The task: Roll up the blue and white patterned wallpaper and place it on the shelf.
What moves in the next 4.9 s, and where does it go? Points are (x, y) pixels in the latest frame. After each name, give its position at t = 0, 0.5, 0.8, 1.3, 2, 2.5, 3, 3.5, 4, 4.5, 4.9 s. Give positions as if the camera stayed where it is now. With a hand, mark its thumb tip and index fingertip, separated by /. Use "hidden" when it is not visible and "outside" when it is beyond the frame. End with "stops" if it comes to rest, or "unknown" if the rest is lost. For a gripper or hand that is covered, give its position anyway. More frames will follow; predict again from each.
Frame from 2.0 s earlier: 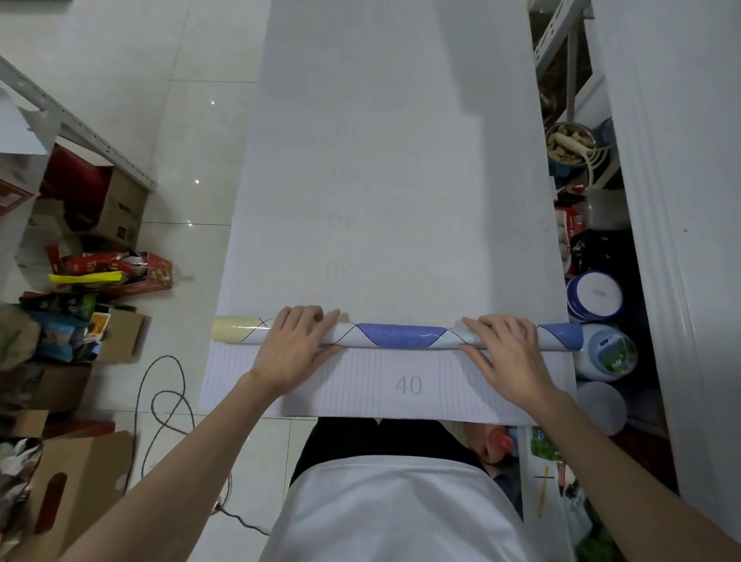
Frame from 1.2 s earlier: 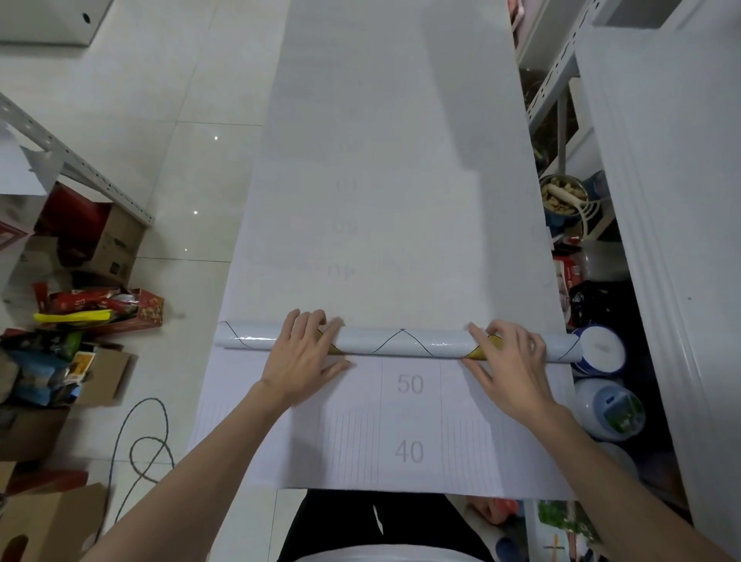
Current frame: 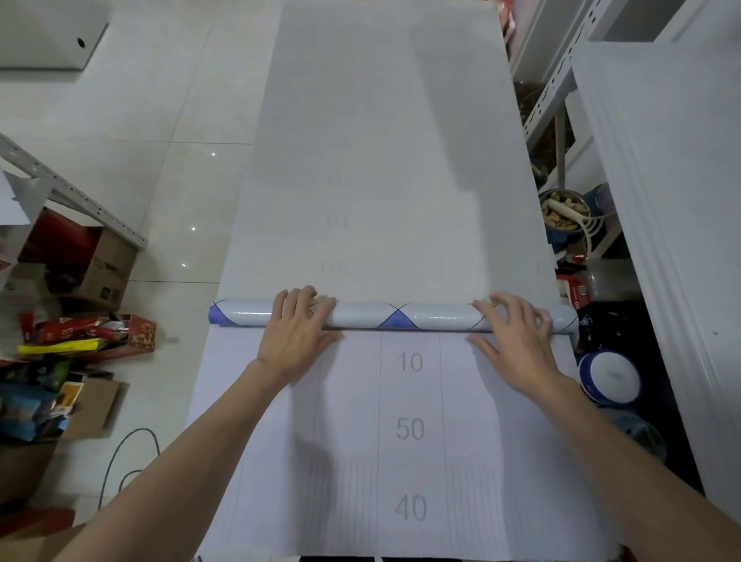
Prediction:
blue and white patterned wallpaper: (394, 316) (395, 317) (396, 318) (396, 324) (398, 330) (399, 344) (403, 347) (406, 349) (405, 342) (405, 333) (404, 337)
left hand: (335, 326)/(325, 303) (332, 319)/(321, 301) (332, 331)/(319, 306) (330, 323)/(320, 311) (331, 333)/(322, 314) (330, 336)/(322, 327) (337, 343)/(326, 332) (341, 351)/(329, 338) (341, 326)/(331, 322) (336, 327)/(323, 317) (343, 338)/(321, 322)
right hand: (475, 336)/(481, 310) (483, 324)/(488, 303) (476, 337)/(488, 310) (483, 328)/(489, 310) (485, 337)/(494, 317) (492, 345)/(501, 331) (491, 350)/(503, 333) (491, 363)/(506, 336) (493, 354)/(508, 334) (484, 345)/(501, 321) (482, 344)/(498, 326)

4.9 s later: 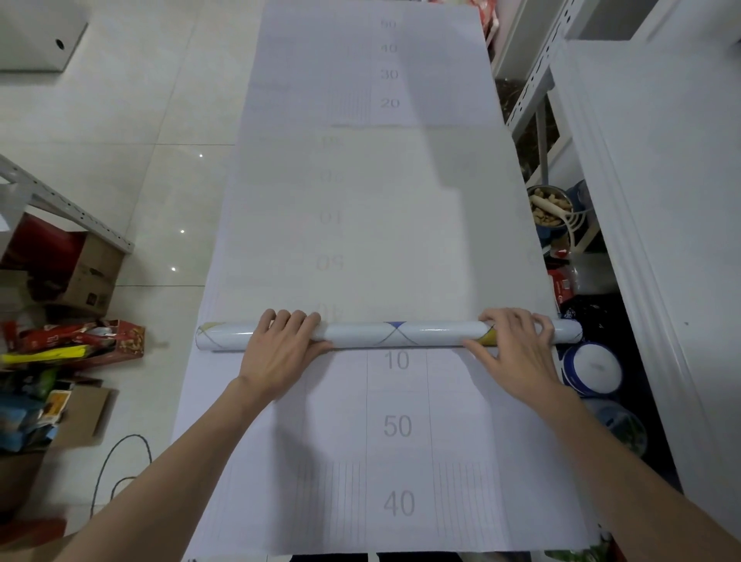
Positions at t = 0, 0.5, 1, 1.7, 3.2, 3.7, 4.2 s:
blue and white patterned wallpaper: (389, 335) (391, 327) (387, 326) (383, 319) (389, 328) stops
right hand: (466, 340)/(482, 322) (463, 339)/(479, 318) (477, 322)/(478, 309) (467, 322)/(473, 306) (464, 338)/(478, 316) (471, 330)/(481, 317) (463, 340)/(480, 318)

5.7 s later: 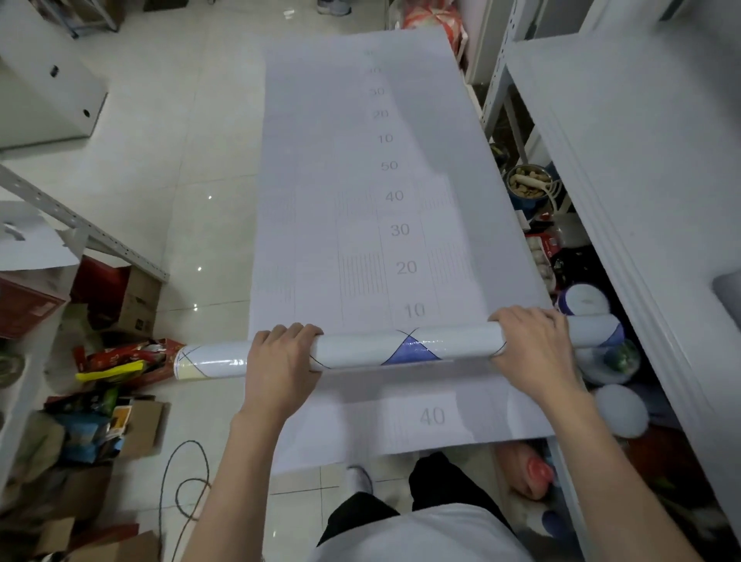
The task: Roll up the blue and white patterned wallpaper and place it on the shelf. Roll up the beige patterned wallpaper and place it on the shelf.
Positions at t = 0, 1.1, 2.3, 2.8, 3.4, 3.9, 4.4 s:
left hand: (303, 373)/(312, 345) outside outside outside outside outside (340, 528)/(336, 497)

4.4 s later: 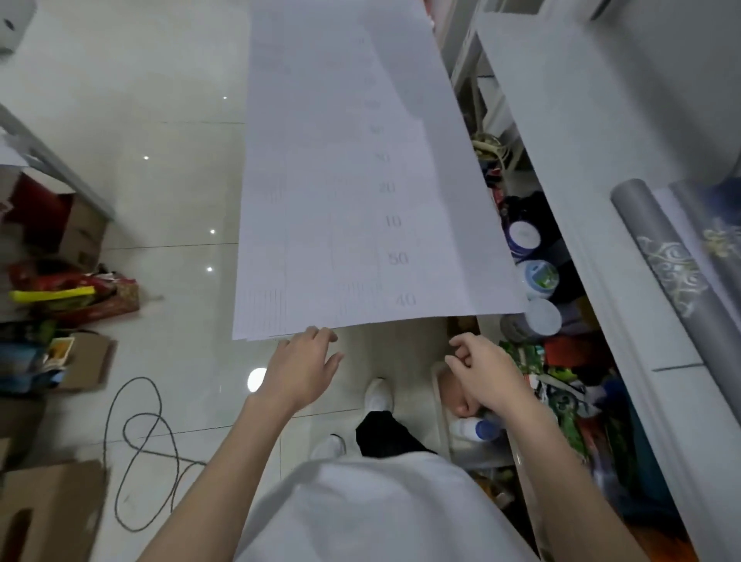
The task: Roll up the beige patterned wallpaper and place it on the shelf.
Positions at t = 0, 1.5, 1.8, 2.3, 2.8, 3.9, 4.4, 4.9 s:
beige tile-patterned wallpaper: (359, 156) (396, 264) (394, 266) (392, 255) (385, 244) (379, 205) (378, 198) (381, 192)
left hand: (340, 349)/(333, 335) (333, 277)/(339, 268) (338, 295)/(335, 278) (326, 268)/(336, 261) (340, 255)/(332, 249) (338, 215)/(328, 209) (340, 211)/(329, 200) (339, 202)/(329, 199)
right hand: (448, 356)/(450, 343) (447, 267)/(439, 267) (439, 297)/(438, 278) (439, 265)/(439, 260) (435, 259)/(439, 244) (427, 216)/(431, 210) (423, 208)/(430, 198) (427, 199)/(431, 192)

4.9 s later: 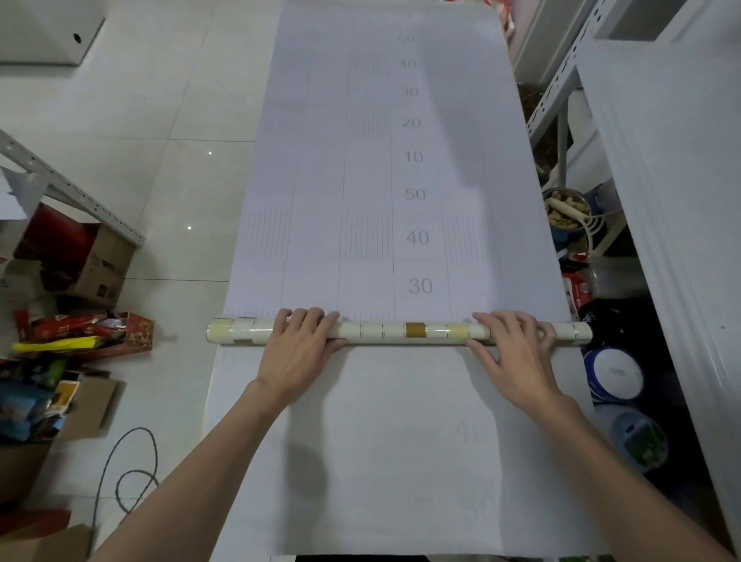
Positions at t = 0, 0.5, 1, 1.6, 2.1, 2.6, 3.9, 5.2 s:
left hand: (340, 335)/(328, 321) (339, 334)/(327, 318) (340, 330)/(328, 316) (339, 334)/(319, 306) (338, 335)/(323, 311) (336, 338)/(322, 313) (341, 349)/(322, 313) (349, 341)/(336, 326)
right hand: (471, 338)/(480, 320) (472, 332)/(482, 318) (475, 333)/(483, 320) (463, 334)/(477, 311) (469, 327)/(478, 314) (462, 339)/(476, 315) (465, 352)/(486, 330) (477, 348)/(491, 330)

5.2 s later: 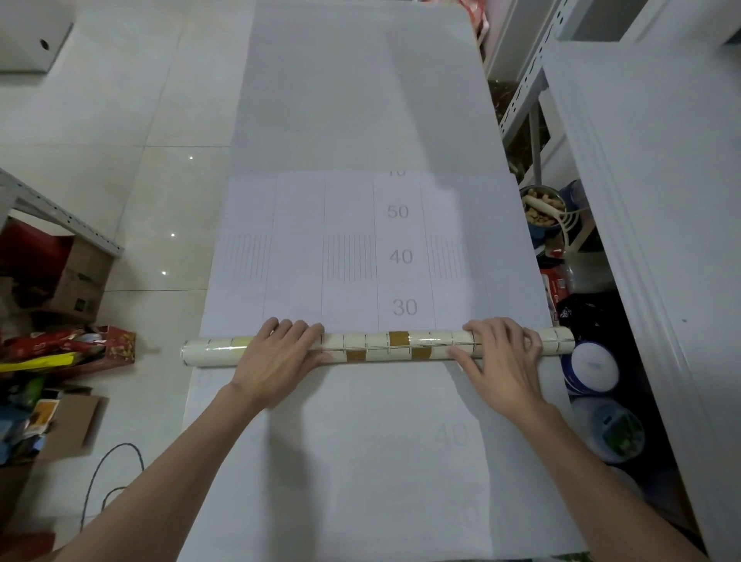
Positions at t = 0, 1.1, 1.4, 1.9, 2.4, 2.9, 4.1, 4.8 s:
beige tile-patterned wallpaper: (380, 346) (379, 356) (377, 358) (375, 356) (378, 354) (381, 357) (380, 466) outside
left hand: (326, 349)/(313, 334) (325, 361)/(315, 345) (326, 364)/(311, 345) (327, 371)/(310, 346) (326, 366)/(308, 341) (322, 363)/(311, 348) (252, 493)/(266, 457) outside
right hand: (454, 350)/(468, 331) (453, 356)/(465, 337) (451, 358)/(462, 338) (444, 366)/(459, 339) (447, 363)/(461, 338) (453, 356)/(458, 338) (491, 479)/(498, 451) outside

